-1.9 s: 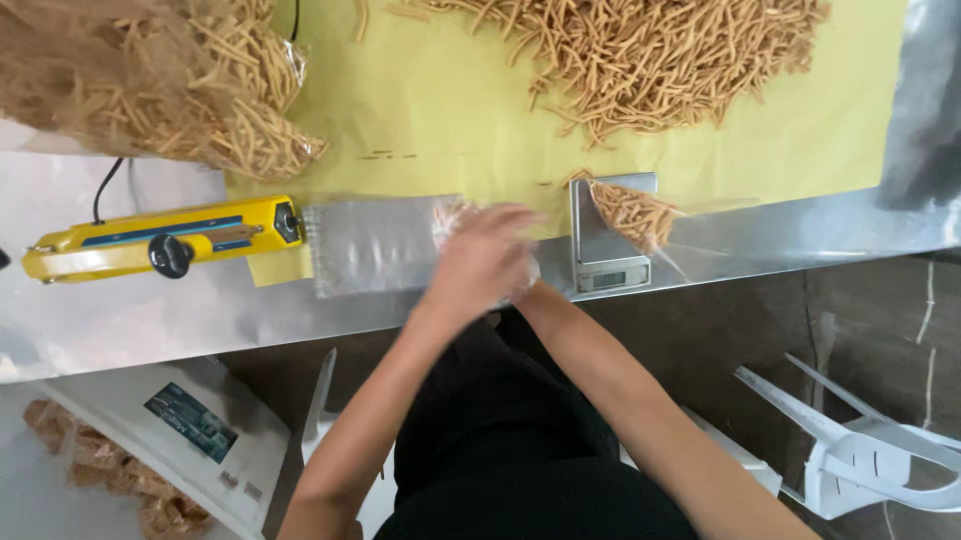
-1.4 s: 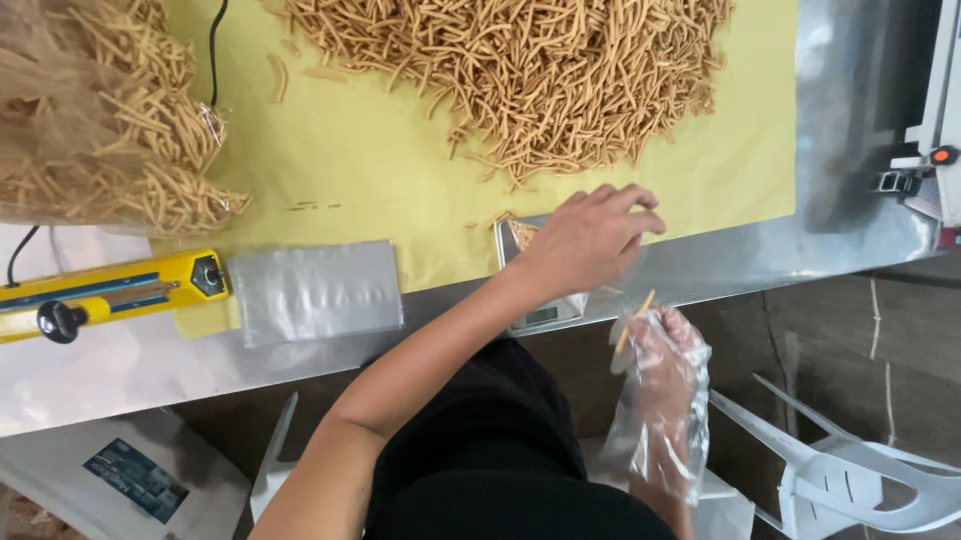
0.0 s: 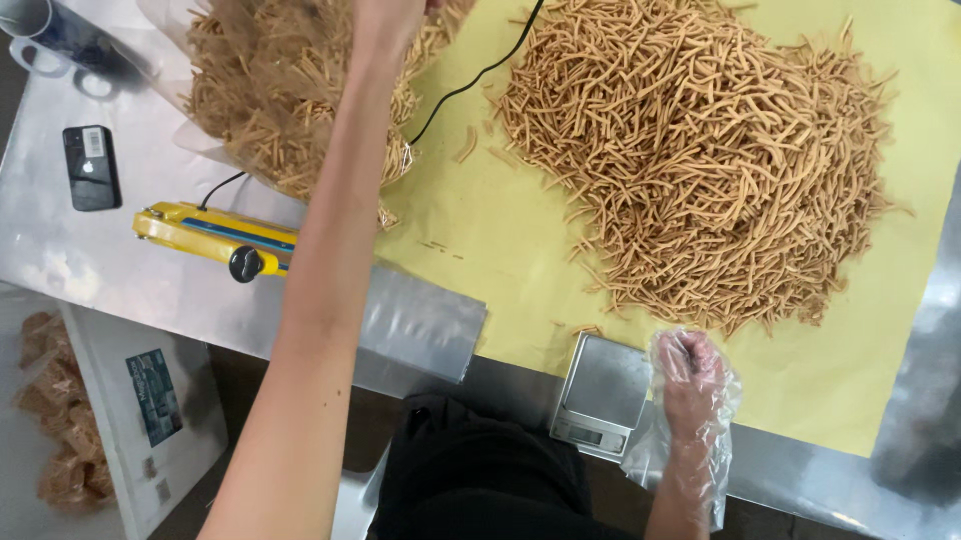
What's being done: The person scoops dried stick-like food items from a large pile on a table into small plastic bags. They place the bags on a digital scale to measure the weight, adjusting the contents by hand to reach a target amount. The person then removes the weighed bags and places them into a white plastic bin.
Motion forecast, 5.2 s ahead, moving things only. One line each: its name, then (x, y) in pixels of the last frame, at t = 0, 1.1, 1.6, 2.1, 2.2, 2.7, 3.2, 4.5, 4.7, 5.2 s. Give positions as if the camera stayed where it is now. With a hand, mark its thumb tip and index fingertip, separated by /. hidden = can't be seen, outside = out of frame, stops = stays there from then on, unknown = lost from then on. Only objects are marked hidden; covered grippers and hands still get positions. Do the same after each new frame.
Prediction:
small plastic bag of snack sticks: (440, 21) (441, 89) stops
small plastic bag of snack sticks: hidden (420, 306) (411, 287) (411, 281) (410, 280) (434, 297) (481, 248) (616, 213) (604, 223) (594, 217)
left hand: outside (461, 353)/(460, 343) (432, 303)/(430, 290) (439, 305)/(439, 299) (437, 302)/(432, 304) (432, 272)/(418, 268) (507, 260)/(523, 239) (613, 236)/(614, 166) (592, 237)/(596, 171) (589, 247)/(595, 184)
right hand: (665, 341)/(670, 339) (674, 341)/(681, 342) (740, 359)/(706, 351) (682, 298)/(668, 285) (680, 297)/(665, 282) (707, 276)/(695, 249) (719, 281)/(704, 246) (729, 300)/(706, 258) (600, 320)/(550, 312) (656, 255)/(620, 228)

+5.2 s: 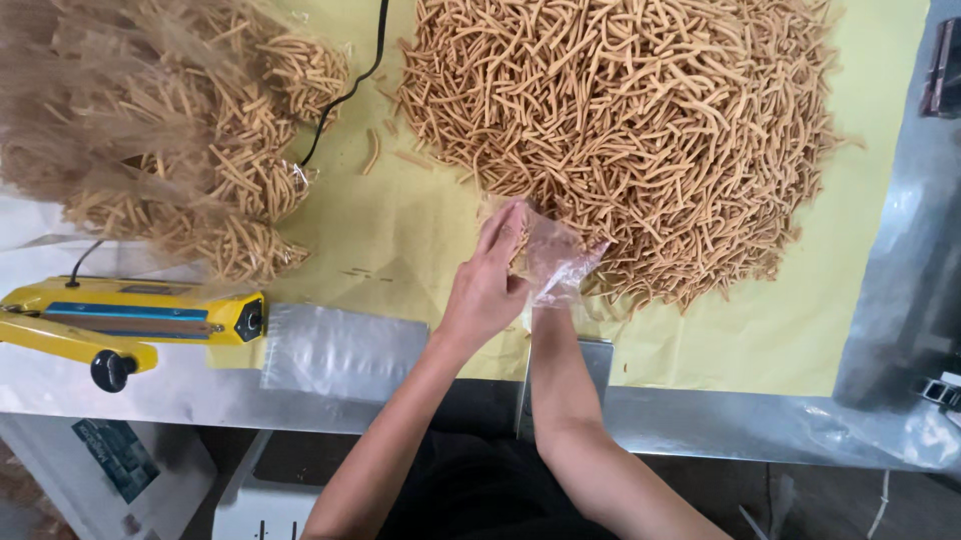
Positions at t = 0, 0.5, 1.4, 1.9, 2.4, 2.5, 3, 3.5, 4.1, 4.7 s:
small plastic bag of snack sticks: (522, 243) (522, 253) (551, 286) (553, 351) (614, 410) (620, 416) (594, 407) (583, 415) (596, 436) (596, 436)
handful of snack sticks: hidden hidden hidden hidden hidden hidden hidden hidden (752, 414) (822, 320)
left hand: (521, 279)/(518, 203) (513, 286)/(521, 215) (548, 312)/(539, 236) (558, 398)/(600, 339) (598, 453)/(653, 412) (599, 465)/(655, 424) (585, 439)/(621, 397) (588, 453)/(623, 416) (485, 419)/(504, 383) (508, 430)/(531, 398)
right hand: (607, 236)/(566, 205) (659, 247)/(640, 207) (765, 233)/(734, 242) (711, 351)/(711, 336) (709, 459)/(718, 447) (726, 492)/(733, 478) (576, 387)/(576, 373) (589, 420)/(591, 398) (732, 422)/(738, 388) (801, 332)/(818, 304)

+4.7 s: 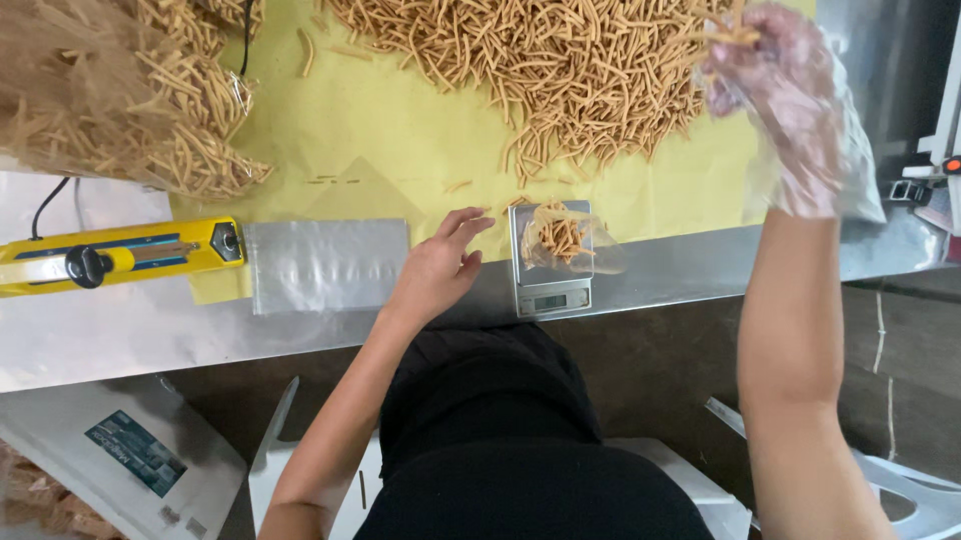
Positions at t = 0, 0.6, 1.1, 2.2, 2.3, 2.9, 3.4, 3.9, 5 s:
small plastic bag of snack sticks: (562, 239) (572, 241) (244, 103) (235, 92) stops
small plastic bag of snack sticks: hidden hidden hidden (320, 185) (317, 171) (383, 95) (437, 83) (490, 49) (523, 37)
handful of snack sticks: hidden hidden hidden hidden hidden hidden (612, 103) (641, 62) hidden
left hand: (475, 260)/(488, 221) (559, 243)/(571, 227) (195, 53)/(230, 27) (372, 197)/(369, 196) (342, 174)/(338, 173) (403, 81)/(369, 67) (472, 82)/(477, 64) (519, 94)/(534, 62) (522, 79)/outside
right hand: (713, 53)/(725, 26) (701, 49)/(728, 8) (617, 118)/(618, 77) (679, 184)/(654, 186) (690, 192)/(661, 191) (642, 121)/(619, 108) (651, 94)/(628, 67) (699, 72)/(664, 29) (662, 149)/(632, 162)

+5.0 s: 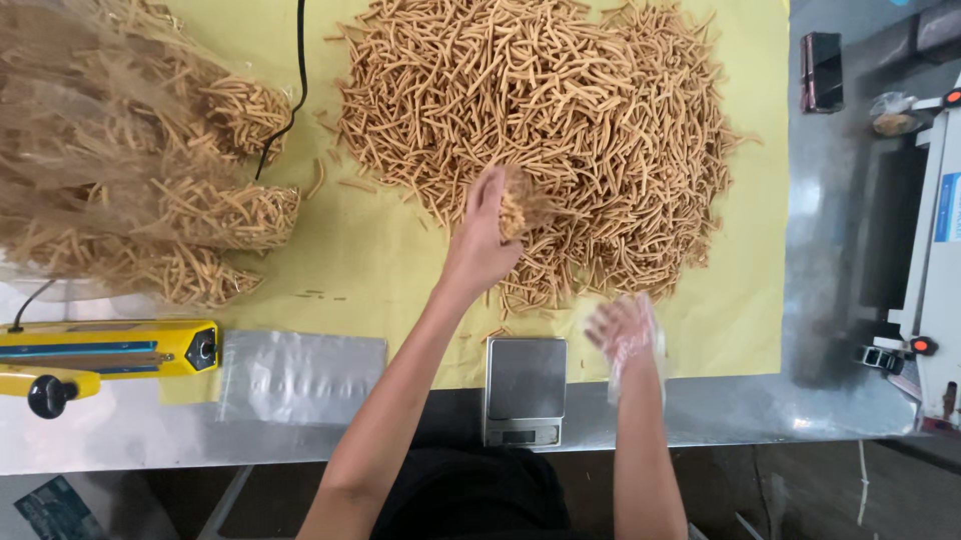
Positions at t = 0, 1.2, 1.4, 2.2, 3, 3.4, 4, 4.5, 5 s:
small plastic bag of snack sticks: (518, 207) (531, 235) (525, 256) (571, 364) (605, 396) (605, 389) (590, 389) (597, 395) (575, 386)
handful of snack sticks: hidden (590, 250) (654, 214) hidden hidden hidden hidden hidden hidden
left hand: (514, 241)/(501, 166) (530, 270)/(531, 201) (518, 287)/(513, 213) (549, 360)/(595, 334) (594, 417)/(613, 384) (589, 417)/(606, 388) (539, 416)/(550, 382) (564, 412)/(583, 382) (454, 383)/(461, 350)
right hand: (641, 293)/(614, 295) (657, 231)/(637, 218) (667, 185)/(652, 197) (660, 388)/(656, 379) (691, 343)/(693, 343) (605, 264)/(609, 264) (627, 284)/(628, 283) (655, 396)/(664, 389) (516, 386)/(516, 360)

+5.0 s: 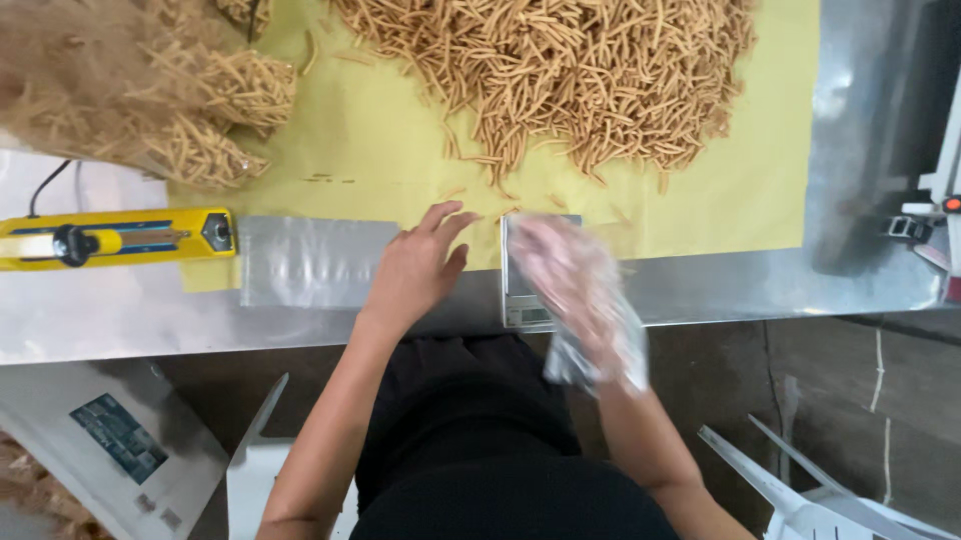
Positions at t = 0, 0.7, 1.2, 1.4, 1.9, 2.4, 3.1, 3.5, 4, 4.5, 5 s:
small plastic bag of snack sticks: (588, 253) (557, 243) (557, 243) (557, 243) (588, 258) (248, 112) (252, 125) stops
small plastic bag of snack sticks: hidden hidden hidden hidden hidden hidden (332, 254) (331, 258) (323, 256) (316, 246) (331, 112)
left hand: (463, 251)/(469, 216) (327, 292)/(320, 258) (413, 255)/(421, 219) (525, 249)/(546, 214) (578, 250)/(590, 230) (217, 106)/(214, 54) (388, 283)/(388, 278) (380, 278)/(369, 268) (363, 260)/(352, 250) (335, 266)/(337, 263) (365, 142)/(368, 108)
right hand: (527, 253)/(526, 228) (473, 156)/(477, 155) (569, 230)/(593, 208) (661, 270)/(666, 265) (697, 249)/(703, 245) (598, 201)/(605, 194) (522, 231)/(524, 226) (474, 191)/(476, 185) (509, 181)/(513, 181) (525, 145)/(533, 143) (528, 117)/(483, 114)

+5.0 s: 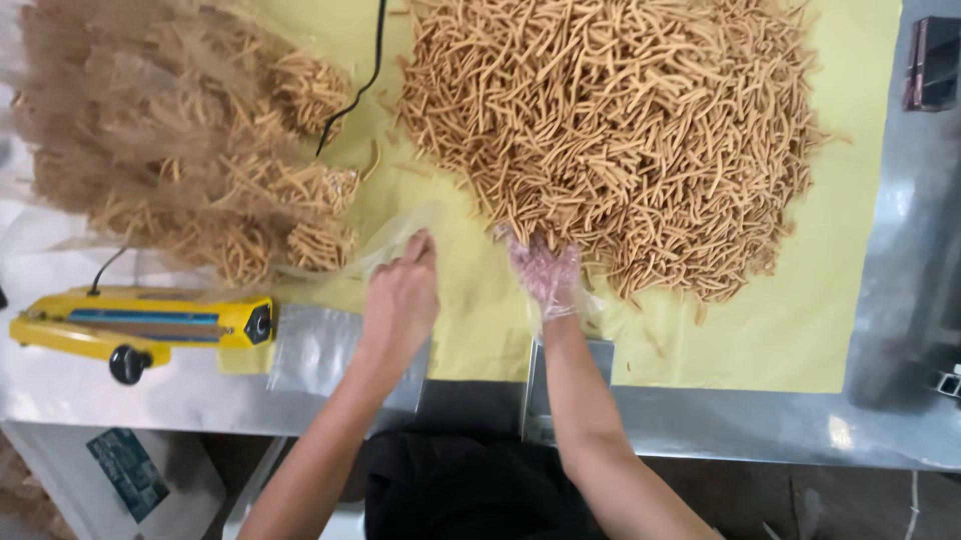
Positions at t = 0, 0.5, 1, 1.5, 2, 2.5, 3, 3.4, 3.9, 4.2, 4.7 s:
small plastic bag of snack sticks: (393, 247) (442, 212) (472, 222) (523, 224) (528, 220) (526, 229) (510, 237) (524, 248) (517, 252) (521, 252) (533, 276)
handful of snack sticks: hidden hidden hidden hidden (631, 227) (671, 225) (578, 235) hidden hidden hidden hidden
left hand: (421, 278)/(429, 245) (480, 244)/(489, 220) (514, 247)/(525, 209) (533, 260)/(522, 188) (535, 264)/(527, 186) (543, 265)/(536, 189) (540, 270)/(526, 195) (505, 290)/(497, 209) (495, 257)/(522, 230) (507, 282)/(537, 235) (522, 307)/(538, 247)
right hand: (576, 232)/(531, 220) (617, 217)/(587, 186) (619, 233)/(599, 202) (703, 306)/(673, 292) (678, 219)/(648, 190) (698, 243)/(681, 199) (588, 247)/(613, 216) (657, 273)/(651, 254) (577, 263)/(574, 230) (580, 211)/(589, 200) (597, 285)/(616, 262)

